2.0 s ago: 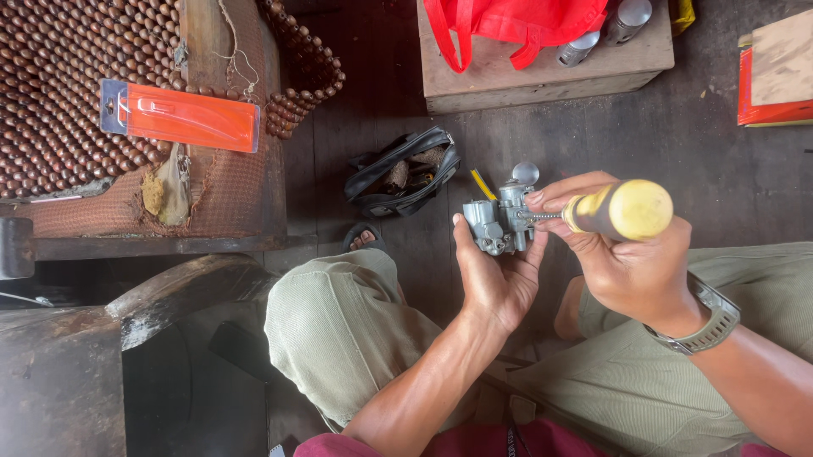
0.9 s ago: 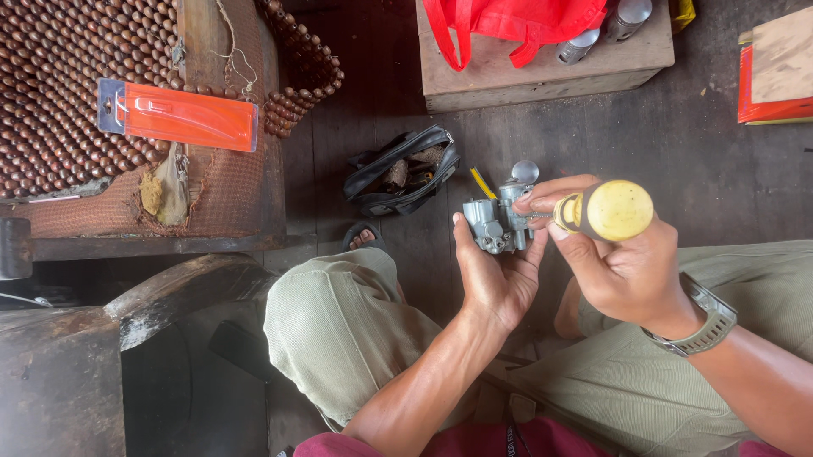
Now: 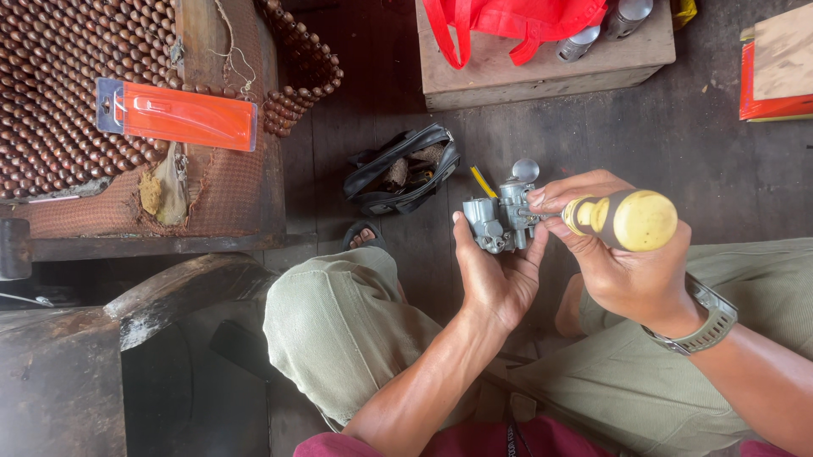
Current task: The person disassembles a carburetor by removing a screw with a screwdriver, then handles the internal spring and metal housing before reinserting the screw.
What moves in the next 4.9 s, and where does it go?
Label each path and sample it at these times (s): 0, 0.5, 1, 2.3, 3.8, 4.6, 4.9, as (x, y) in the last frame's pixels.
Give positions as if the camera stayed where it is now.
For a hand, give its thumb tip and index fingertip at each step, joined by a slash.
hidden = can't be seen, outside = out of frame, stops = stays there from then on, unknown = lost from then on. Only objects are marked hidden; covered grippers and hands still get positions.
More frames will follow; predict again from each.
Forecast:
yellow and black screwdriver: (596, 217) (603, 214) (587, 212) (598, 203) (586, 218) (540, 180) (519, 215)
right hand: (553, 218)/(548, 213) (553, 223)/(576, 205) (552, 219)/(535, 211) (560, 219)/(551, 203) (543, 226)/(555, 208) (530, 225)/(583, 225) (537, 228)/(544, 219)

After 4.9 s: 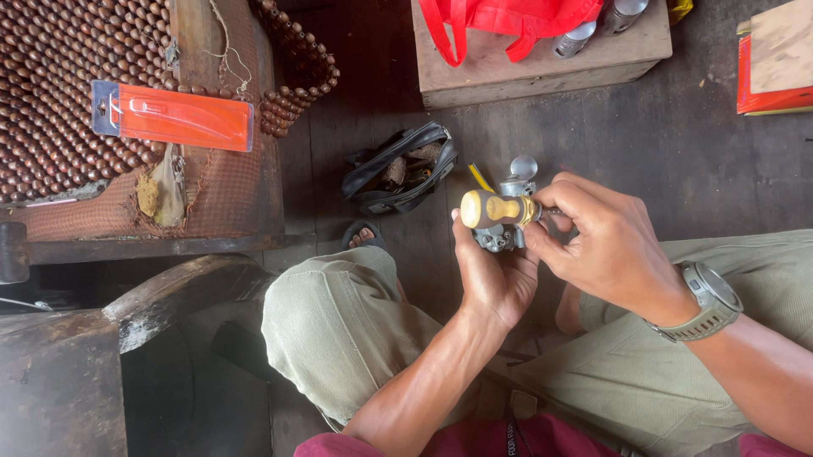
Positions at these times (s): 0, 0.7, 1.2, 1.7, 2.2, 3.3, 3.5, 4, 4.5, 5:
grey metal carburetor: (500, 226) (498, 206) (489, 204) (476, 204) (448, 200) (389, 213) (392, 211) (451, 219) (467, 217) (471, 209)
yellow and black screwdriver: (517, 211) (521, 224) (525, 214) (549, 185) (583, 142) (484, 200) (490, 191) (562, 83) (664, 197) (623, 239)
screw with spring: hidden hidden hidden (515, 205) (541, 189) (489, 208) stops
left hand: (457, 209)/(513, 197) (449, 209)/(503, 202) (441, 207)/(497, 185) (428, 203)/(474, 184) (404, 203)/(451, 176) (333, 220)/(389, 198) (334, 212)/(392, 191) (408, 211)/(461, 194) (427, 204)/(480, 193) (438, 198)/(476, 180)
right hand: (535, 224)/(542, 215) (544, 228)/(530, 207) (540, 224)/(532, 202) (540, 210)/(538, 194) (561, 191)/(551, 180) (486, 214)/(491, 204) (488, 200)/(498, 197) (548, 100)/(563, 110) (642, 207)/(642, 177) (607, 261)/(610, 219)

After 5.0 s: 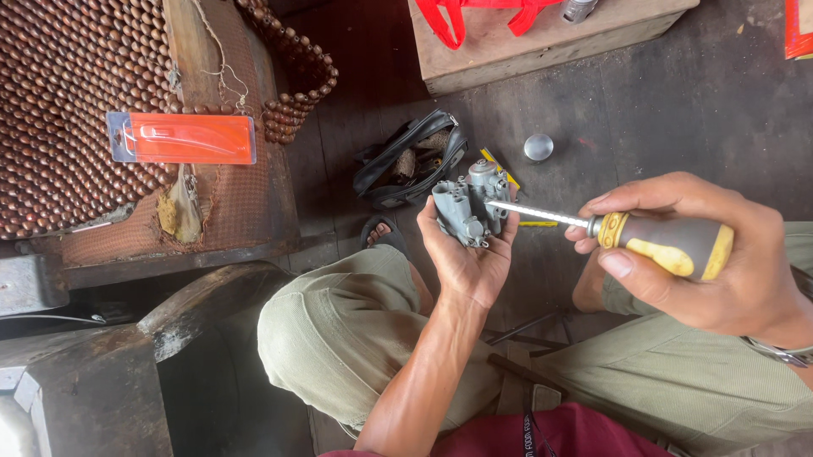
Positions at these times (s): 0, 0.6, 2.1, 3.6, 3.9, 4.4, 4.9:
grey metal carburetor: (470, 204) (444, 191) (437, 206) (427, 226) (428, 227) stops
yellow and black screwdriver: (620, 231) (599, 209) (601, 217) (587, 230) (587, 233) (585, 244) (582, 244)
left hand: (435, 196)/(474, 173) (401, 183)/(432, 165) (393, 197)/(423, 170) (400, 225)/(417, 197) (404, 226)/(421, 200) (411, 220)/(427, 198) (410, 219)/(430, 199)
right hand: (605, 256)/(604, 210) (625, 239)/(598, 192) (601, 230)/(573, 209) (587, 240)/(560, 228) (579, 250)/(554, 225) (559, 249)/(543, 228) (565, 243)/(553, 233)

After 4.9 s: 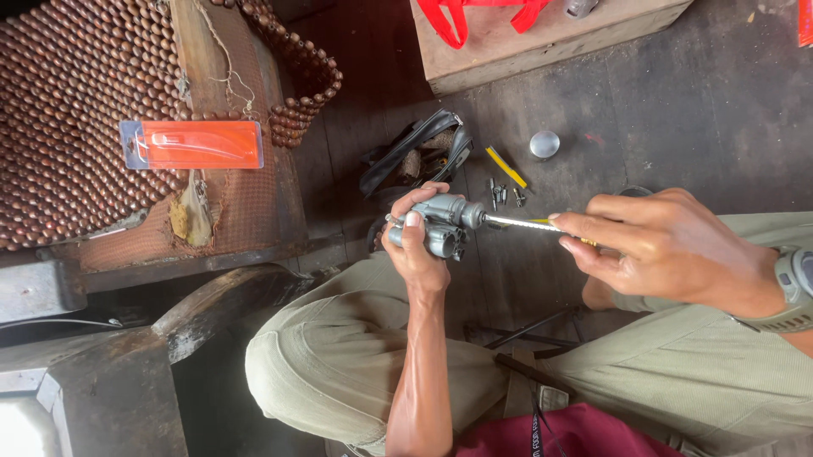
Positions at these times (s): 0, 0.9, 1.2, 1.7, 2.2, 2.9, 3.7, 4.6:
grey metal carburetor: (441, 223) (472, 218) (474, 220) (492, 228) (498, 234) (497, 232) (503, 235) (509, 239)
yellow and black screwdriver: (591, 237) (593, 212) (595, 213) (601, 227) (600, 237) (597, 220) (589, 211) (576, 222)
left hand: (417, 216)/(437, 196) (432, 204)/(465, 187) (434, 205)/(466, 187) (456, 209)/(489, 196) (466, 205)/(500, 202) (463, 205)/(495, 197) (469, 209)/(501, 203) (479, 208)/(510, 206)
right hand: (573, 237)/(561, 226) (595, 207)/(598, 193) (598, 209)/(603, 186) (609, 207)/(639, 226) (588, 252)/(600, 229) (591, 213)/(606, 210) (566, 232)/(618, 188) (610, 241)/(591, 199)

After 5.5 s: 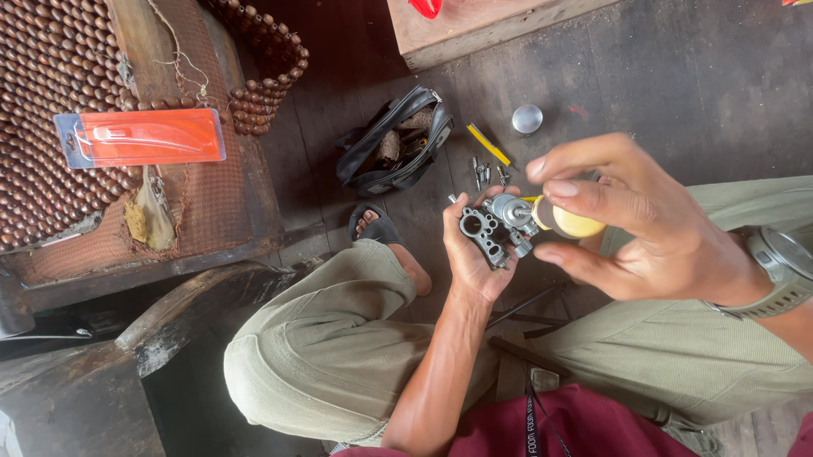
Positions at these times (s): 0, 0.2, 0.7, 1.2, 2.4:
yellow and black screwdriver: (556, 213) (556, 204) (551, 218) (546, 229) (563, 217)
right hand: (541, 249)/(558, 186) (550, 228)/(588, 169) (539, 226)/(521, 183) (539, 225)/(529, 214) (520, 240)/(529, 208)

